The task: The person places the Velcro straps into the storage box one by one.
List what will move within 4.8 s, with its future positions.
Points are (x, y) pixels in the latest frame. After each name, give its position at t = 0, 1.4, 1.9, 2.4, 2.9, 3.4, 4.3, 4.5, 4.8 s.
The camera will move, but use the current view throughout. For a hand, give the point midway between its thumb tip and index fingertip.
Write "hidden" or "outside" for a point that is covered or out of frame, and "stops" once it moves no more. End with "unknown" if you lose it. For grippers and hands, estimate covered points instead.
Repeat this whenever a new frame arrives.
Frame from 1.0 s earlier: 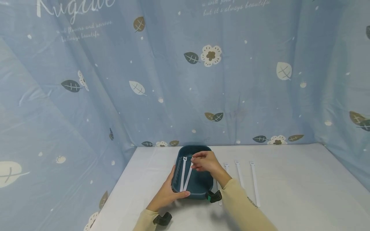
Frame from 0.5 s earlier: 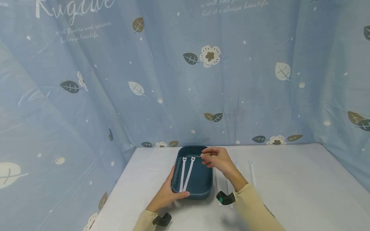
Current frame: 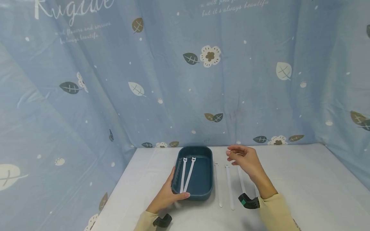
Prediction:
white Velcro strap: (256, 190) (256, 190) (256, 190) (256, 190) (256, 190) (256, 190) (256, 182) stops
right hand: (226, 151) (258, 158) (259, 164) (259, 166) (259, 169) (258, 170) (258, 173) stops

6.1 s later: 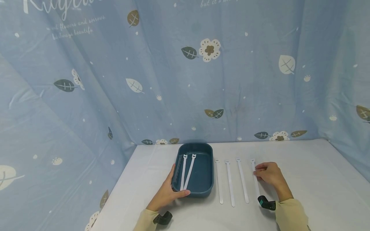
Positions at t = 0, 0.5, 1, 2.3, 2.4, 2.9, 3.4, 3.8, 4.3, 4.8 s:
white Velcro strap: (256, 182) (256, 181) (255, 180) (253, 174) (252, 174) (249, 172) (244, 170) (241, 168) (236, 167) (230, 165)
right hand: (257, 172) (257, 171) (257, 170) (255, 163) (254, 163) (251, 161) (245, 158) (242, 156) (237, 155) (231, 153)

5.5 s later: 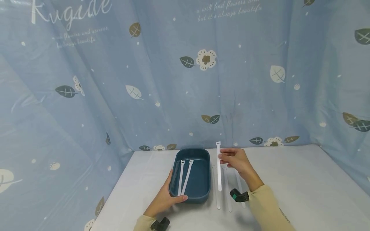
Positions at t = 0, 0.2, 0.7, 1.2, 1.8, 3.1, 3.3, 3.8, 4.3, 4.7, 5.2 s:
white Velcro strap: (219, 167) (216, 166) (210, 166) (203, 165) (197, 166) (189, 171) (188, 171) (188, 172) stops
right hand: (219, 155) (216, 155) (210, 154) (203, 155) (197, 156) (188, 162) (188, 162) (188, 162) stops

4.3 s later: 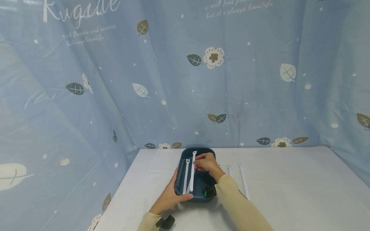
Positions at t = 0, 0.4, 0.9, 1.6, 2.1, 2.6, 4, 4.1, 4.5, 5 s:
right hand: (193, 162) (193, 163) (193, 164) (193, 164) (192, 165) (193, 164) (214, 150) (218, 150) (233, 153) (241, 157)

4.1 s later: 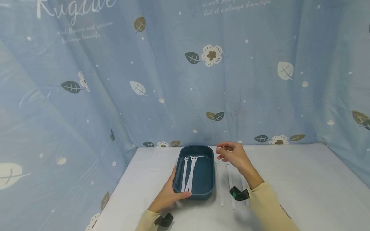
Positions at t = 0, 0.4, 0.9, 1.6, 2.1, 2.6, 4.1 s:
right hand: (216, 148) (231, 151) (239, 155) (247, 160) (247, 165) (246, 168) (245, 174)

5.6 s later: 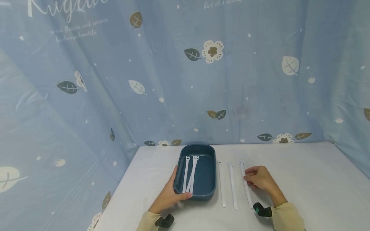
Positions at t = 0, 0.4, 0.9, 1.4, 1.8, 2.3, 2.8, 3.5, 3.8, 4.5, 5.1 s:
white Velcro strap: (246, 185) (246, 184) (246, 182) (245, 180) (244, 179) (239, 176) (234, 173) (226, 168) (222, 167) (214, 164) (207, 166)
right hand: (246, 177) (246, 176) (246, 175) (246, 173) (245, 172) (240, 168) (235, 164) (227, 159) (222, 158) (214, 157) (207, 158)

